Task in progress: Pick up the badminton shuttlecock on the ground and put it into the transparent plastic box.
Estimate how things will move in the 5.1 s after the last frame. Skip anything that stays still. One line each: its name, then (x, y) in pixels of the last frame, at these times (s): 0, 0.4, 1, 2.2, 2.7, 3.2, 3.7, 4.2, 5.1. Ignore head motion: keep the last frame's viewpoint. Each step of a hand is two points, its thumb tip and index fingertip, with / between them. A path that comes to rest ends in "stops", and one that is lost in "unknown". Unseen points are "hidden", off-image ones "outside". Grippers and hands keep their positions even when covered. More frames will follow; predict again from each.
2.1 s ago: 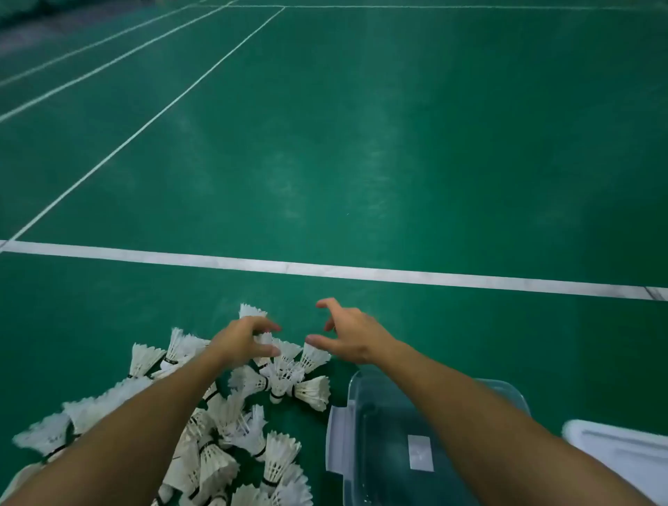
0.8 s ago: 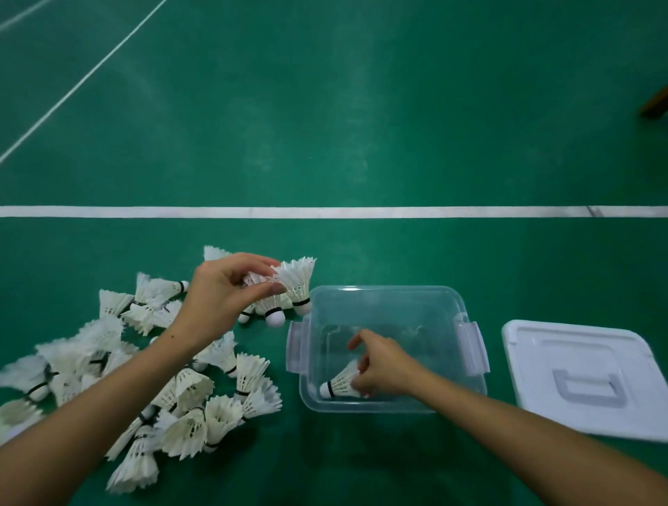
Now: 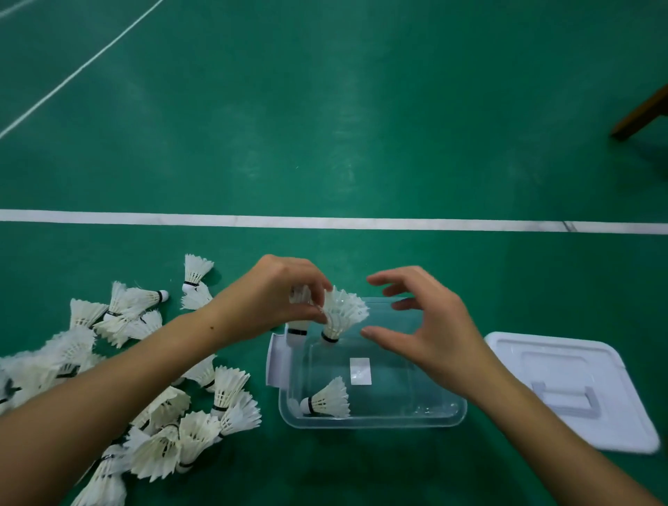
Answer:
white feather shuttlecock: (341, 313) (356, 327) (355, 390) (347, 396) (345, 402) (340, 407) (342, 388) stops
white feather shuttlecock: (300, 311) (312, 315) (279, 318) (353, 353) (372, 379) (360, 400) (359, 385) stops
white feather shuttlecock: (252, 314) (252, 314) (252, 314) (252, 314) (252, 314) (252, 314) (252, 314) (252, 314) (259, 294)
white feather shuttlecock: (227, 314) (227, 314) (227, 314) (227, 314) (227, 314) (227, 314) (227, 314) (227, 314) (233, 296)
left hand: (328, 316)/(318, 304) (336, 322)/(337, 290) (302, 317)/(304, 296) (375, 352)/(381, 302) (339, 392)/(360, 341) (346, 401)/(355, 348) (310, 343)/(306, 307) (216, 317)/(199, 282) (229, 293)/(225, 293)
right hand: (364, 334)/(370, 287) (366, 340)/(361, 303) (360, 391)/(353, 356) (371, 361)/(369, 350) (381, 384)/(381, 366) (368, 414)/(368, 387) (369, 364)/(376, 341) (258, 292)/(264, 272) (268, 293)/(266, 268)

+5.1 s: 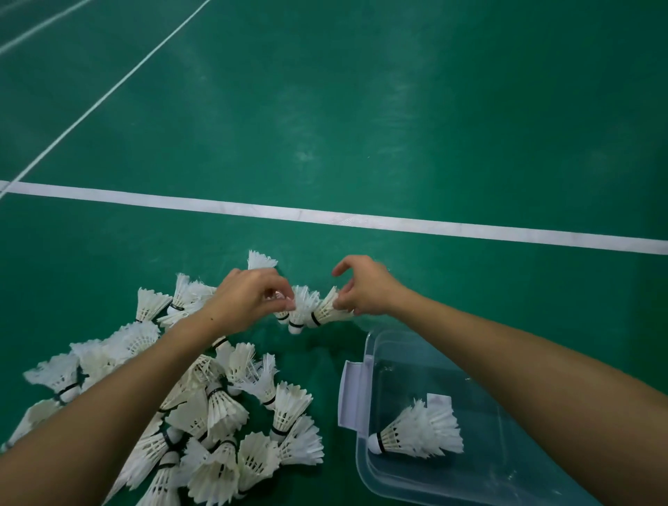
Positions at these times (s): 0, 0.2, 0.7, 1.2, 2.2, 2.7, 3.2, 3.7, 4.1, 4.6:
white feather shuttlecock: (399, 433) (399, 433) (399, 433) (399, 433) (399, 433) (399, 433) (417, 448) (392, 444) (393, 452) (400, 451)
white feather shuttlecock: (331, 308) (361, 286) (518, 424) (483, 436) (483, 459) (483, 459) (468, 437) (457, 425) (462, 442) (466, 439)
white feather shuttlecock: (303, 308) (323, 284) (439, 351) (433, 359) (482, 394) (534, 426) (526, 432) (512, 428) (486, 437) (485, 445)
white feather shuttlecock: (280, 308) (294, 291) (403, 362) (400, 369) (453, 391) (445, 436) (431, 439) (418, 441) (415, 454) (436, 456)
left hand: (299, 305)/(294, 303) (315, 282)/(306, 281) (424, 363)/(411, 356) (418, 370)/(407, 365) (482, 388)/(473, 380) (467, 397)/(486, 400) (478, 466)/(461, 409) (464, 443)/(462, 395) (468, 458)/(474, 409) (474, 457)/(478, 400)
right hand: (340, 306)/(337, 276) (375, 279)/(376, 242) (534, 423)/(541, 374) (494, 437)/(488, 388) (493, 420)/(496, 359) (537, 431)/(545, 374) (522, 432)/(528, 377) (513, 430)/(515, 375) (483, 441)/(489, 384) (484, 467)/(495, 390)

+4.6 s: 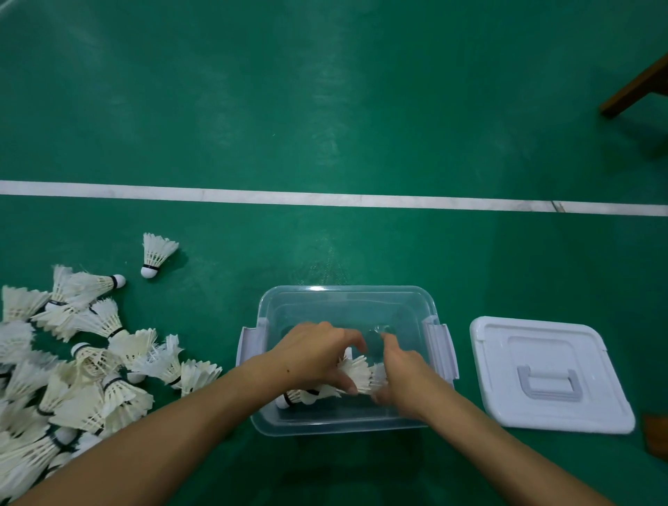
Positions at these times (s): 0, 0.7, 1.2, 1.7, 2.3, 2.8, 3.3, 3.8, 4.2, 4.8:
white feather shuttlecock: (355, 375) (363, 389) stops
white feather shuttlecock: (374, 378) (382, 393) (381, 377) (376, 380) (361, 374) (369, 382) (376, 387) (382, 387) stops
white feather shuttlecock: (326, 391) (346, 378) (433, 350) (423, 353) (383, 376) (390, 387) (396, 386) stops
white feather shuttlecock: (95, 359) (95, 359) (95, 359) (95, 359) (95, 359) (95, 359) (95, 359) (95, 359) (102, 356) (113, 353)
left hand: (361, 388)/(367, 341) (401, 374)/(399, 273) (390, 384)/(376, 337) (371, 392)/(369, 361) (363, 389)/(359, 359) (376, 397)/(378, 360) (377, 407)/(375, 356) (309, 349)/(297, 305) (96, 383)/(79, 355) (104, 351)/(103, 316)
right hand: (371, 395)/(382, 332) (376, 374)/(374, 324) (448, 368)/(450, 324) (435, 365)/(432, 321) (393, 376)/(393, 330) (420, 368)/(412, 321) (431, 331)/(431, 306) (393, 331)/(385, 290) (198, 339)/(195, 316) (165, 353)/(137, 331)

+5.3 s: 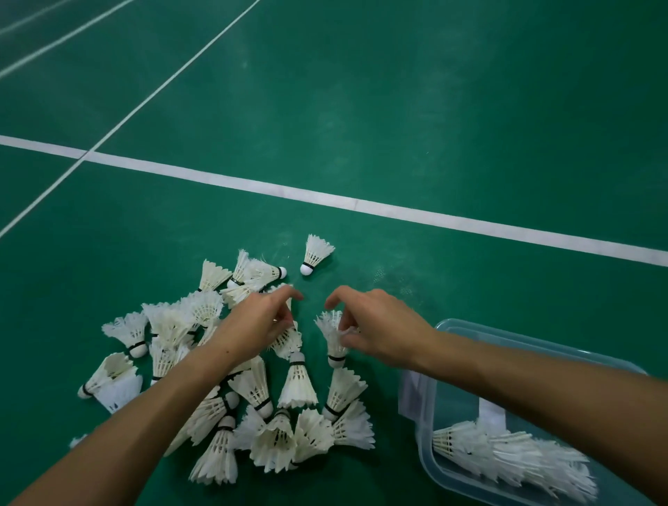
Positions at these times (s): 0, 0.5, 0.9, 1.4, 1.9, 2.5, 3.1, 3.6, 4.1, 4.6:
white feather shuttlecock: (334, 336) (456, 285) (524, 391) (458, 394) (452, 397) stops
white feather shuttlecock: (327, 332) (362, 324) (346, 316) (383, 287) (490, 317) (561, 358) (483, 400) (507, 413) (507, 413) (498, 406)
white feather shuttlecock: (285, 338) (335, 351) (330, 349) (369, 347) (457, 386) (521, 408) (445, 375) (513, 381) (556, 415) (543, 400)
left hand: (291, 319)/(303, 296) (345, 340)/(386, 315) (335, 331)/(342, 327) (377, 335)/(378, 314) (468, 363)/(479, 345) (532, 378)/(551, 340) (450, 357)/(447, 325) (506, 355)/(508, 331) (556, 363)/(533, 351) (495, 417)/(495, 362)
right hand: (340, 330)/(326, 301) (472, 298)/(473, 258) (537, 405)/(554, 372) (473, 400)/(478, 374) (537, 404)/(552, 366) (568, 397)/(589, 352) (494, 411)/(506, 386) (557, 421)/(574, 380) (571, 432)/(587, 394) (579, 458)/(577, 424)

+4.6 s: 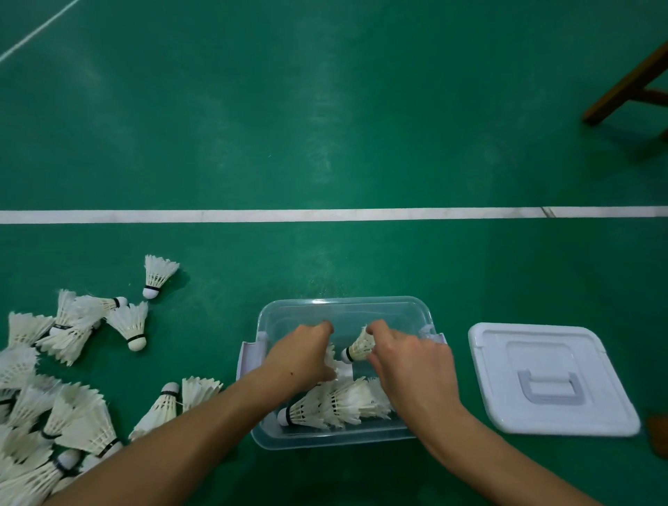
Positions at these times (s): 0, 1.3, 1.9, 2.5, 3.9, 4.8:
white feather shuttlecock: (332, 364) (317, 368) stops
white feather shuttlecock: (359, 346) (338, 366) stops
white feather shuttlecock: (130, 324) (130, 324) (130, 324) (134, 324) (375, 347) (351, 360)
white feather shuttlecock: (100, 308) (100, 308) (100, 308) (109, 302) (299, 329) (314, 341)
white feather shuttlecock: (66, 343) (66, 343) (66, 343) hidden (282, 344) hidden
left hand: (333, 374)/(331, 328) (195, 343)/(185, 308) (56, 343)/(30, 321) (116, 307)/(95, 286) (275, 329)/(281, 304) (303, 325)/(309, 316)
right hand: (390, 383)/(381, 357) (269, 332)/(270, 300) (125, 318)/(127, 295) (143, 310)/(137, 289) (377, 348)/(378, 313) (360, 359)/(363, 312)

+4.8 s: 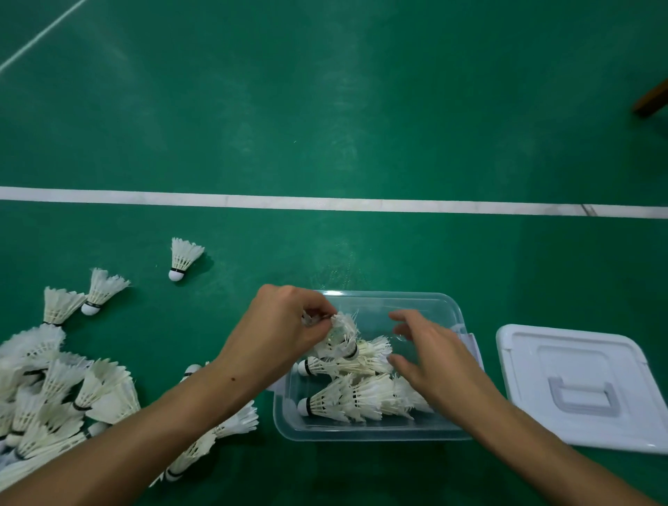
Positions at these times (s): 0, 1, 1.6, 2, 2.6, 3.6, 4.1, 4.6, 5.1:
white feather shuttlecock: (340, 334) (437, 341) (423, 346) (407, 345) (386, 347) (396, 349) (396, 346) (393, 344) (380, 335)
white feather shuttlecock: hidden hidden hidden hidden hidden (432, 337) (443, 321) (439, 332) (396, 334)
left hand: (332, 317)/(338, 308) (385, 356)/(366, 328) (379, 358)/(362, 340) (378, 352)/(367, 326) (378, 341)/(374, 315) (388, 331)/(388, 314) (405, 357)/(398, 318) (405, 357)/(402, 312) (395, 348)/(391, 311)
right hand: (386, 355)/(391, 307) (425, 343)/(433, 309) (425, 340)/(426, 313) (405, 336)/(406, 310) (397, 348)/(397, 326) (449, 348)/(458, 320) (458, 331)/(470, 307) (449, 341)/(459, 317) (402, 343)/(404, 318)

